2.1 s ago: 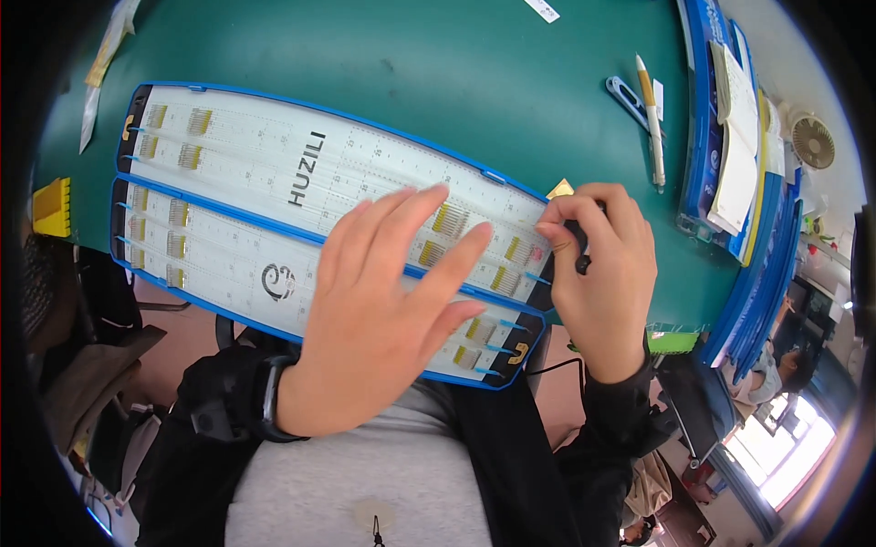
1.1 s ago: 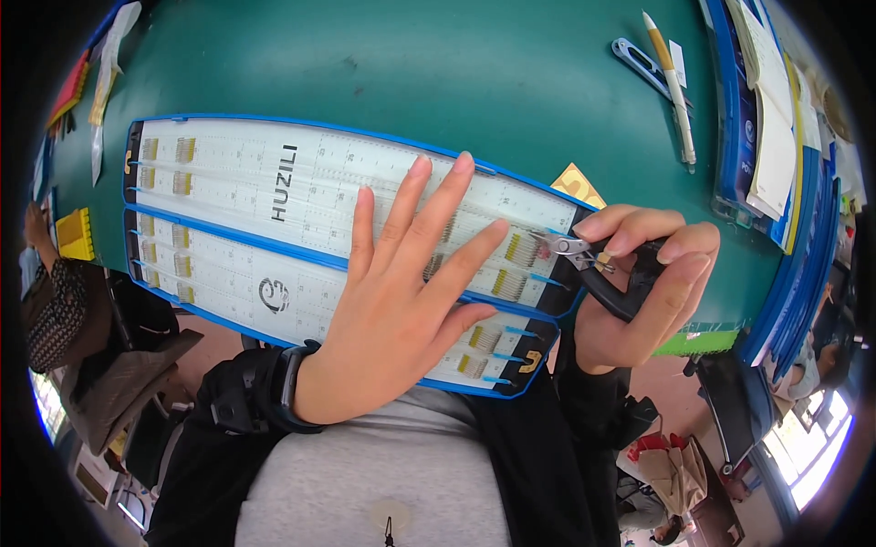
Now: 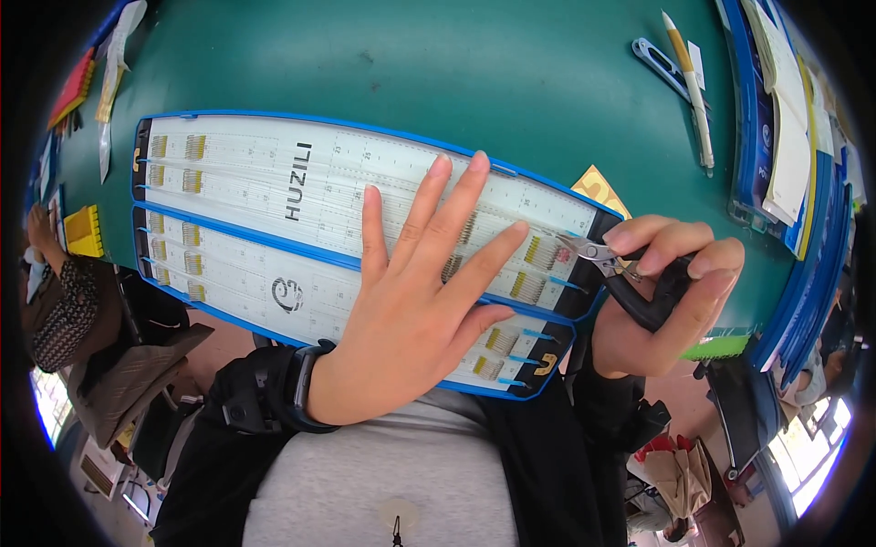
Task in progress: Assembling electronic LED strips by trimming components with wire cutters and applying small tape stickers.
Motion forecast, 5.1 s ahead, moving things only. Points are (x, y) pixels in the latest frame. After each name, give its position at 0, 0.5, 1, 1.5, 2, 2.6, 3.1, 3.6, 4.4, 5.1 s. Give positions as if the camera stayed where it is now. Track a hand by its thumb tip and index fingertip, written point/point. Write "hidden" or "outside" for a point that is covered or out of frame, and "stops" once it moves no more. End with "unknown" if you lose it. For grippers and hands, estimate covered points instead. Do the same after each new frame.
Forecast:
blue HUZILI hinged case: (356, 261) (353, 260) (351, 260) (348, 261) (346, 264) (342, 265) hidden hidden hidden (356, 241)
black-handled wire cutters: (627, 273) (616, 270) (622, 275) (617, 279) (611, 276) (613, 279) (619, 283) (611, 286) (623, 300) (682, 247)
left hand: (490, 316)/(524, 236) (486, 315)/(523, 239) (475, 310)/(515, 241) (465, 310)/(507, 243) stops
right hand: (734, 282)/(692, 266) (724, 272)/(678, 254) (720, 264)/(688, 256) (717, 270)/(686, 264) (714, 270)/(677, 262) (706, 275)/(676, 256) (730, 287)/(690, 265) (721, 291)/(680, 269) (733, 304)/(689, 282) (648, 283)/(693, 239)

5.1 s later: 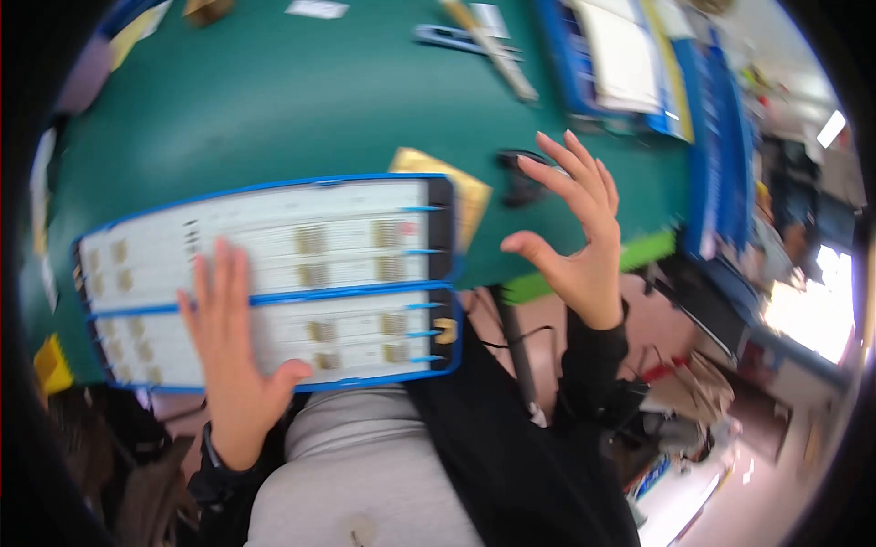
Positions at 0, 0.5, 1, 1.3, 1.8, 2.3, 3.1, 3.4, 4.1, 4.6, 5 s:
blue HUZILI hinged case: (267, 294) (267, 255) (247, 270) (247, 270) (247, 270) (247, 270) (243, 270) (243, 271) (243, 277) (255, 296) (252, 295)
left hand: (322, 360)/(243, 253) (317, 314)/(233, 232) (401, 467)/(430, 397) (376, 540)/(398, 539) (198, 377)/(218, 371) (84, 314)/(70, 297) (115, 288)/(83, 274) (116, 288)/(83, 274) (116, 286)/(81, 273) (120, 286)/(94, 258) (112, 285)/(96, 259)
right hand: (523, 231)/(548, 173) (614, 278)/(620, 278) (533, 447)/(518, 452) outside (304, 92)/(292, 62) (147, 203)/(142, 194) (90, 238)/(105, 228) (88, 237)/(107, 229) (93, 235)/(112, 228) (280, 45)/(265, 34) (298, 158)/(306, 148)

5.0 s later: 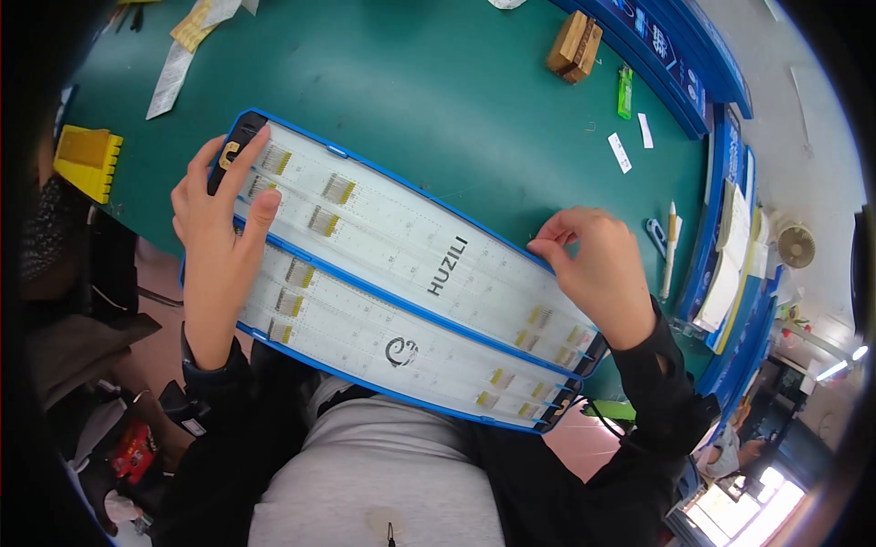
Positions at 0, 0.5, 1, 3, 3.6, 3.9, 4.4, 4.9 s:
blue HUZILI hinged case: (390, 294) (395, 300) (392, 307) (413, 296) (376, 314) (372, 320) stops
black-handled wire cutters: (637, 342) (637, 342) (637, 342) (621, 468) (606, 316) stops
left hand: (277, 190)/(262, 141) (369, 248)/(343, 162) (512, 376)/(531, 286) (497, 343)/(525, 281) (498, 357)/(517, 287) (500, 361)/(520, 290) (500, 361)/(517, 290) (491, 358)/(517, 275)
right hand: (539, 246)/(548, 244) (580, 290)/(580, 285) (615, 348)/(635, 304) (637, 451)/(635, 446) (679, 320)/(641, 310) (663, 309)/(629, 309) (660, 307)/(632, 309) (665, 312)/(631, 315)

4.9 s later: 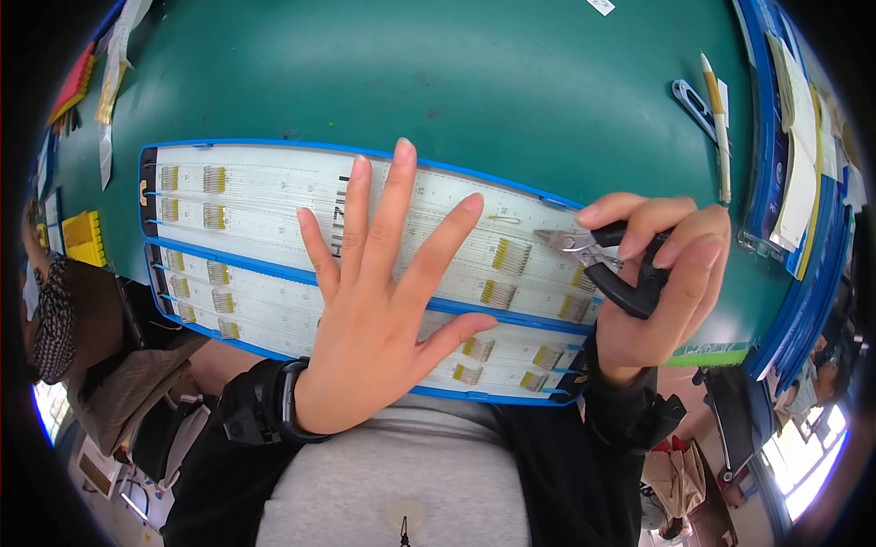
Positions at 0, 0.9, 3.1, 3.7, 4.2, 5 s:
left hand: (473, 323)/(469, 206) (469, 319)/(474, 216) (475, 322)/(478, 217) (474, 323)/(477, 228) unknown
right hand: (724, 246)/(666, 249) (754, 260)/(702, 251) (711, 256)/(664, 263) (736, 263)/(678, 257) (738, 262)/(676, 261) (720, 260)/(669, 261)

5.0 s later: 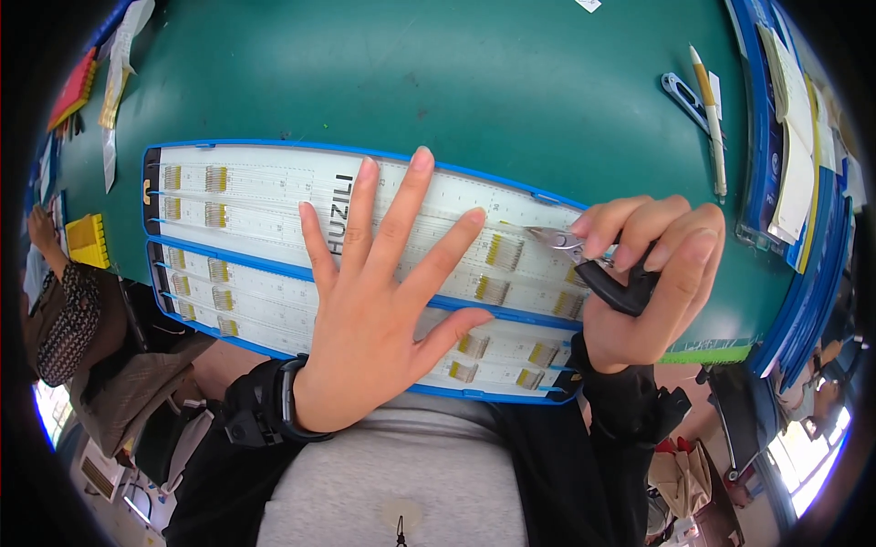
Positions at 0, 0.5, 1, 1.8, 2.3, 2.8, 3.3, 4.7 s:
blue HUZILI hinged case: (367, 283) (365, 284) (363, 285) (378, 250) (374, 244) (391, 264) (378, 280) (370, 291)
black-handled wire cutters: (602, 263) (610, 264) (603, 263) hidden hidden hidden (666, 274) (655, 289)
right hand: (710, 244)/(660, 248) (722, 246)/(667, 248) (710, 239)/(660, 247) outside (721, 156)/(723, 152) (613, 233)/(612, 227) (757, 294)/(725, 269) (753, 293)/(709, 281)

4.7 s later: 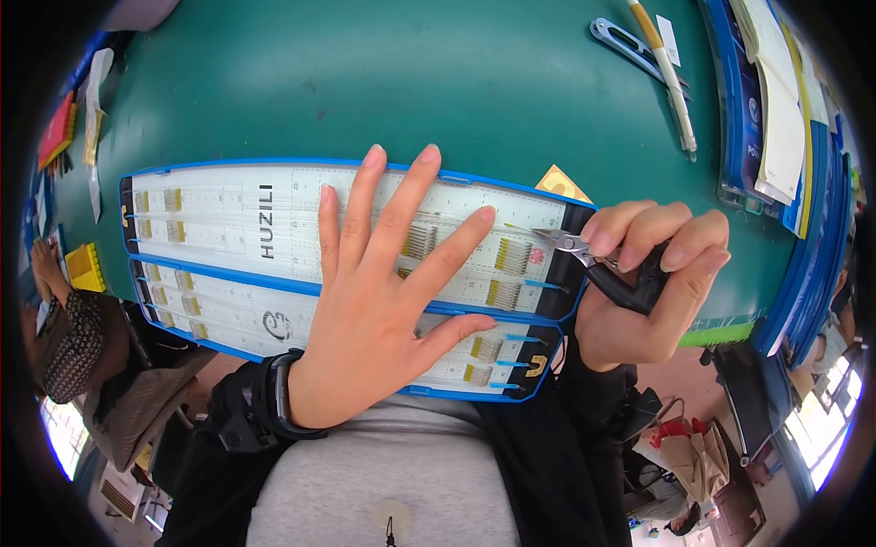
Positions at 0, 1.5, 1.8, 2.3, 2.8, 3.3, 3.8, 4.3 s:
blue HUZILI hinged case: (339, 291) (347, 231) (337, 221) (337, 221) (337, 221) (337, 221) (363, 223) (366, 234)
black-handled wire cutters: (613, 265) (673, 239) (673, 239) (673, 239) (673, 239) hidden hidden hidden
left hand: (473, 323)/(485, 223) (393, 370)/(319, 243) (384, 403)/(342, 320) (421, 512)/(480, 490) (209, 407)/(246, 429) (244, 353)/(269, 338) (144, 228)/(123, 206) (170, 231)/(139, 202)
right hand: (735, 260)/(675, 249) (698, 342)/(703, 345) (706, 332)/(709, 332) (490, 538)/(504, 527) unknown

